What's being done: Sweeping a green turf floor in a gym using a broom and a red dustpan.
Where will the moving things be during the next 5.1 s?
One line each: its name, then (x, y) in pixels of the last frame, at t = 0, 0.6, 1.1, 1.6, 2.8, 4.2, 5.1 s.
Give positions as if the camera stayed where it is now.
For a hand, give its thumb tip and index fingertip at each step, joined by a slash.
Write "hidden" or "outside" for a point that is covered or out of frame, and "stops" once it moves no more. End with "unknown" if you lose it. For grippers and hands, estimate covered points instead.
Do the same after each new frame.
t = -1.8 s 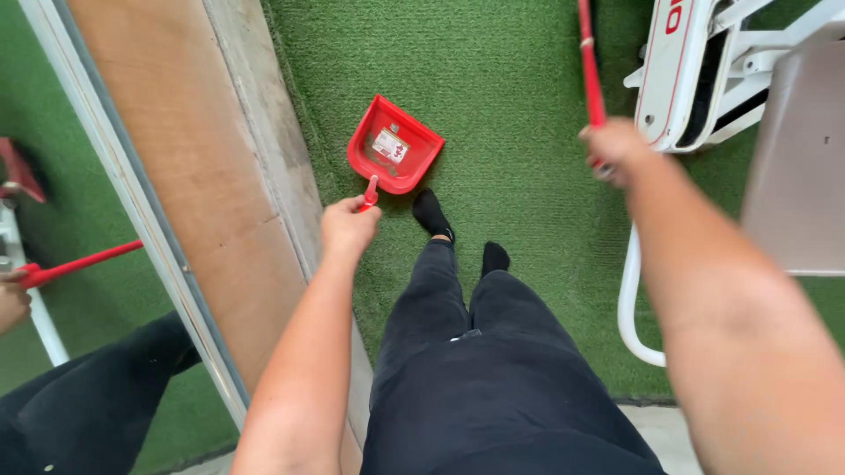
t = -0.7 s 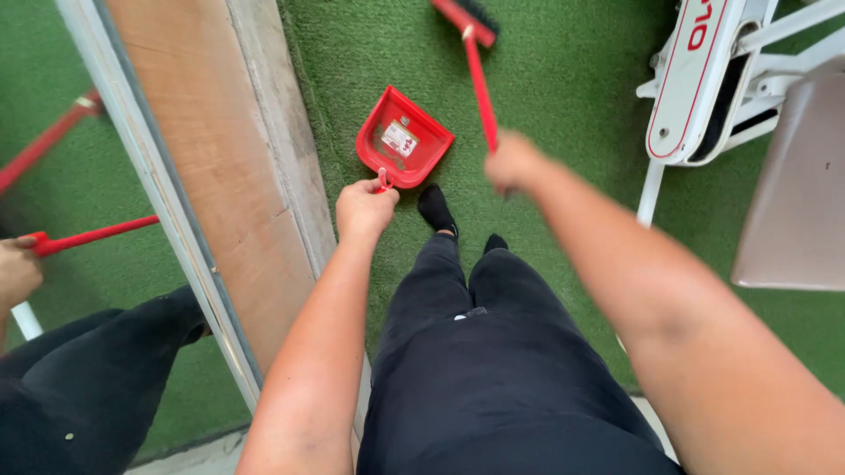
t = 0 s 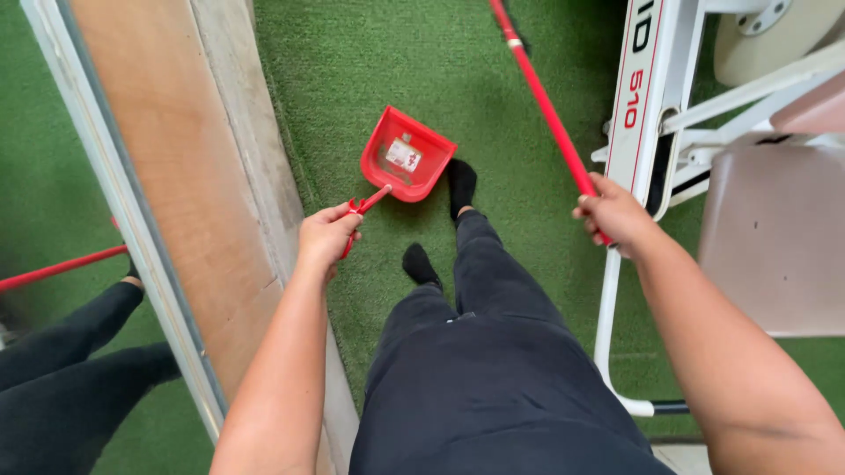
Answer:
red long-handled dustpan: (405, 157) (446, 26) (441, 26) (425, 23) outside (321, 101) (360, 182)
red broom with black bristles: (545, 108) (571, 18) (534, 10) outside outside outside outside
left hand: (359, 217)/(356, 205) (451, 86)/(436, 83) (447, 77)/(434, 79) (436, 89)/(423, 88) (325, 39)/(322, 43) (376, 174)/(368, 180) (404, 235)/(397, 235)
right hand: (580, 202)/(580, 177) (555, 91)/(565, 93) (621, 80)/(612, 62) (545, 45)/(542, 29) outside outside outside

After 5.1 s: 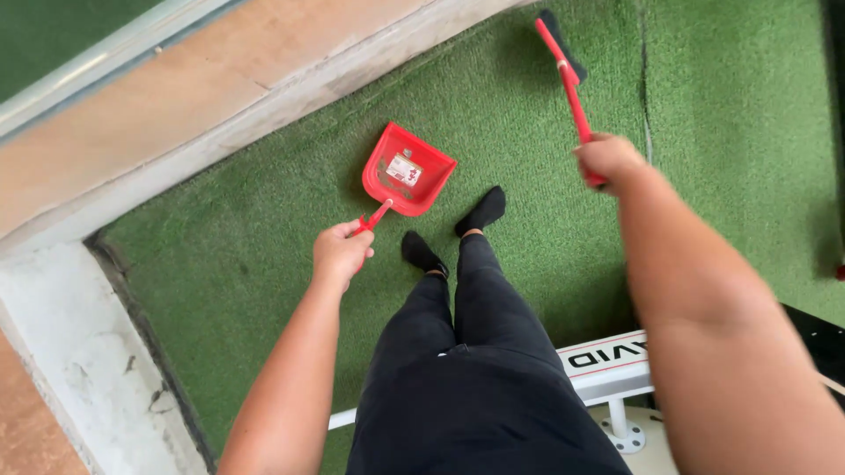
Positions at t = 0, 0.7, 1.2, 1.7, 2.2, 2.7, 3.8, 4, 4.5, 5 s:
red long-handled dustpan: (407, 173) (373, 183) (348, 190) (331, 244) (227, 366) (179, 422) (116, 465) (104, 467) outside outside
red broom with black bristles: (573, 98) (516, 148) (451, 157) (415, 202) (192, 293) (140, 321) (16, 379) (84, 393) (27, 465) outside
left hand: (368, 233)/(364, 223) (342, 252)/(339, 241) (367, 250)/(363, 243) (338, 313)/(332, 305) (277, 428)/(278, 419) (215, 439)/(220, 431) (157, 474)/(164, 466) (135, 469)/(143, 458) outside outside
right hand: (575, 151)/(579, 139) (580, 197)/(575, 183) (474, 220)/(480, 212) (482, 194)/(467, 178) (219, 258)/(227, 242) (178, 317)/(188, 301) (27, 367)/(40, 352) (116, 381)/(112, 368) outside/(5, 427) outside

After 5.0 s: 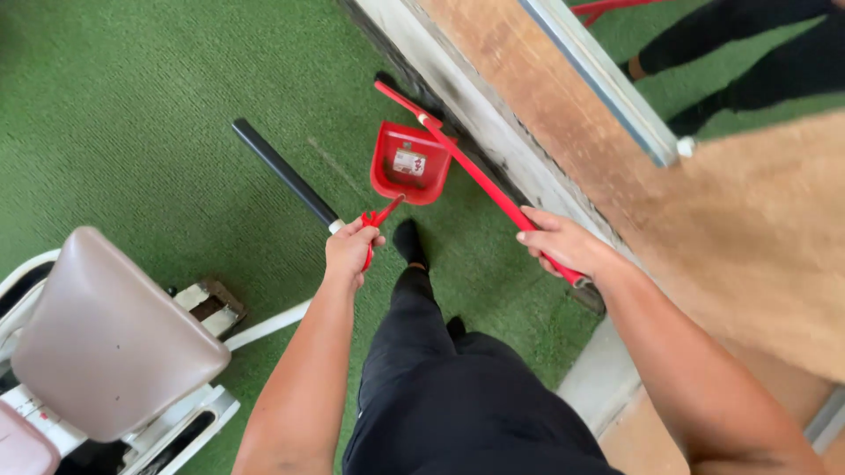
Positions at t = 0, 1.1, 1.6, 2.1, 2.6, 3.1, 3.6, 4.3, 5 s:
red long-handled dustpan: (409, 166) (301, 97) (301, 87) (262, 2) outside outside outside outside outside
red broom with black bristles: (478, 177) (376, 91) (359, 78) outside outside outside outside outside outside
left hand: (375, 232)/(373, 221) (320, 130)/(325, 134) (306, 123)/(311, 128) (233, 81)/(237, 86) (143, 22)/(147, 29) outside/(110, 4) (111, 7)/(122, 17) (101, 6)/(111, 17) (96, 20)/(108, 27)
right hand: (522, 239)/(522, 208) (432, 104)/(429, 101) (403, 113)/(393, 102) outside outside outside outside outside outside

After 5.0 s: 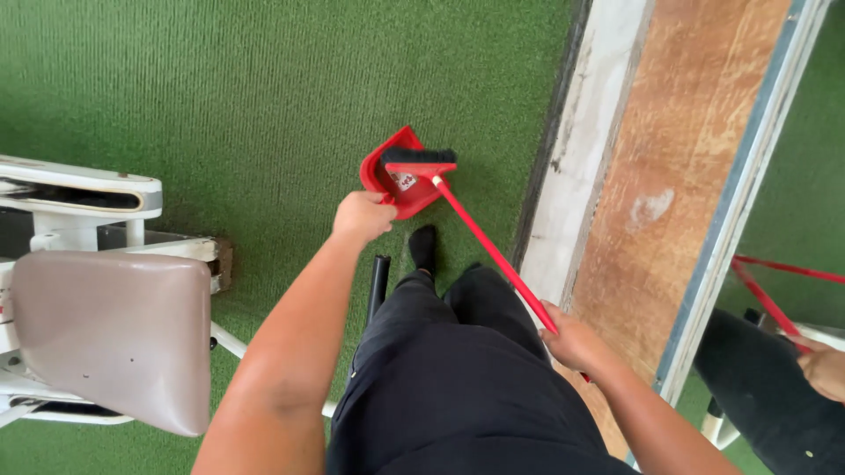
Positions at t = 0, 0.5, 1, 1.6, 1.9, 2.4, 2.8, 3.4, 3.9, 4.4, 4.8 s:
red long-handled dustpan: (399, 179) (429, 110) outside outside outside (458, 4) (450, 7) outside outside outside outside
red broom with black bristles: (488, 247) (583, 96) outside (548, 77) outside (523, 68) outside outside outside outside outside
left hand: (389, 214)/(390, 210) (391, 153)/(388, 146) (466, 32)/(462, 39) (483, 17)/(475, 29) (477, 26)/(466, 34) (463, 39)/(460, 48) (409, 47)/(408, 47) outside outside outside outside
right hand: (542, 329)/(544, 295) (618, 189)/(625, 162) outside (604, 120)/(595, 104) outside (560, 119)/(553, 96) (646, 37)/(624, 30) outside (412, 3)/outside outside outside

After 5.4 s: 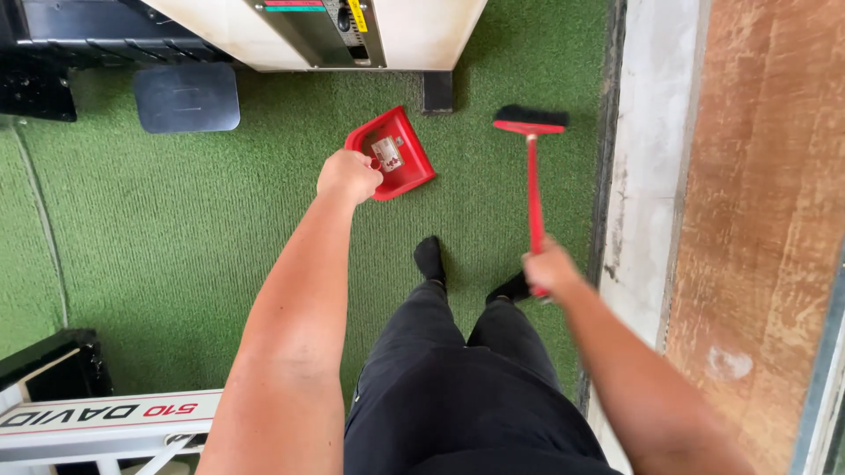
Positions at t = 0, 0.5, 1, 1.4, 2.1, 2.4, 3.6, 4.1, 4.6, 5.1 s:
red long-handled dustpan: (391, 156) (390, 156) (391, 158) (441, 167) (606, 26) outside outside outside outside outside
red broom with black bristles: (535, 194) (540, 200) (475, 220) (589, 219) outside outside (651, 86) outside outside outside
left hand: (372, 180)/(368, 165) (368, 182)/(365, 167) (365, 189)/(363, 176) (377, 218)/(376, 195) (560, 103)/(544, 88) (622, 58)/(595, 51) (622, 51)/(602, 42) (567, 47)/(553, 44) outside outside
right hand: (527, 255)/(536, 238) (571, 285)/(582, 254) (504, 285)/(499, 260) (635, 302)/(628, 298) (739, 3)/(740, 14) outside (674, 139)/(682, 103) (754, 35)/(756, 4) outside outside

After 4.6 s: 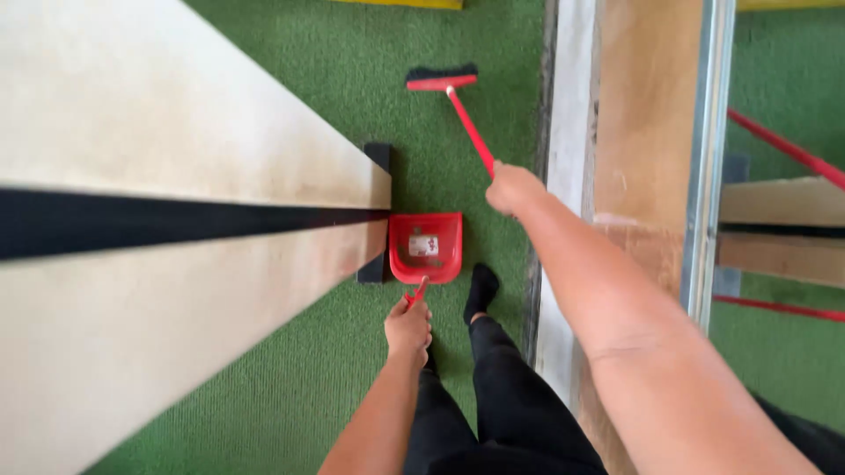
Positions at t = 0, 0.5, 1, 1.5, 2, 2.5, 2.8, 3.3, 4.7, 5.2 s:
red long-handled dustpan: (425, 248) (417, 248) (415, 249) (416, 250) (427, 248) (455, 205) (466, 115) (446, 26) (436, 22) (436, 28)
red broom with black bristles: (470, 129) (483, 259) (454, 166) (491, 209) (484, 274) (547, 154) (579, 43) outside (530, 18) (510, 69)
left hand: (422, 299)/(424, 298) (428, 291)/(428, 288) (416, 298)/(414, 287) (420, 286)/(423, 285) (423, 297)/(426, 290) (443, 275)/(441, 265) (437, 199)/(436, 186) (449, 63)/(444, 66) (447, 60)/(437, 62) (445, 64)/(425, 62)
right hand: (502, 189)/(499, 160) (555, 298)/(532, 269) (492, 228)/(490, 203) (569, 271)/(553, 235) (536, 335)/(519, 293) (586, 225)/(580, 209) (601, 116)/(601, 100) (568, 13)/(568, 20) (579, 73)/(573, 62) (544, 119)/(543, 107)

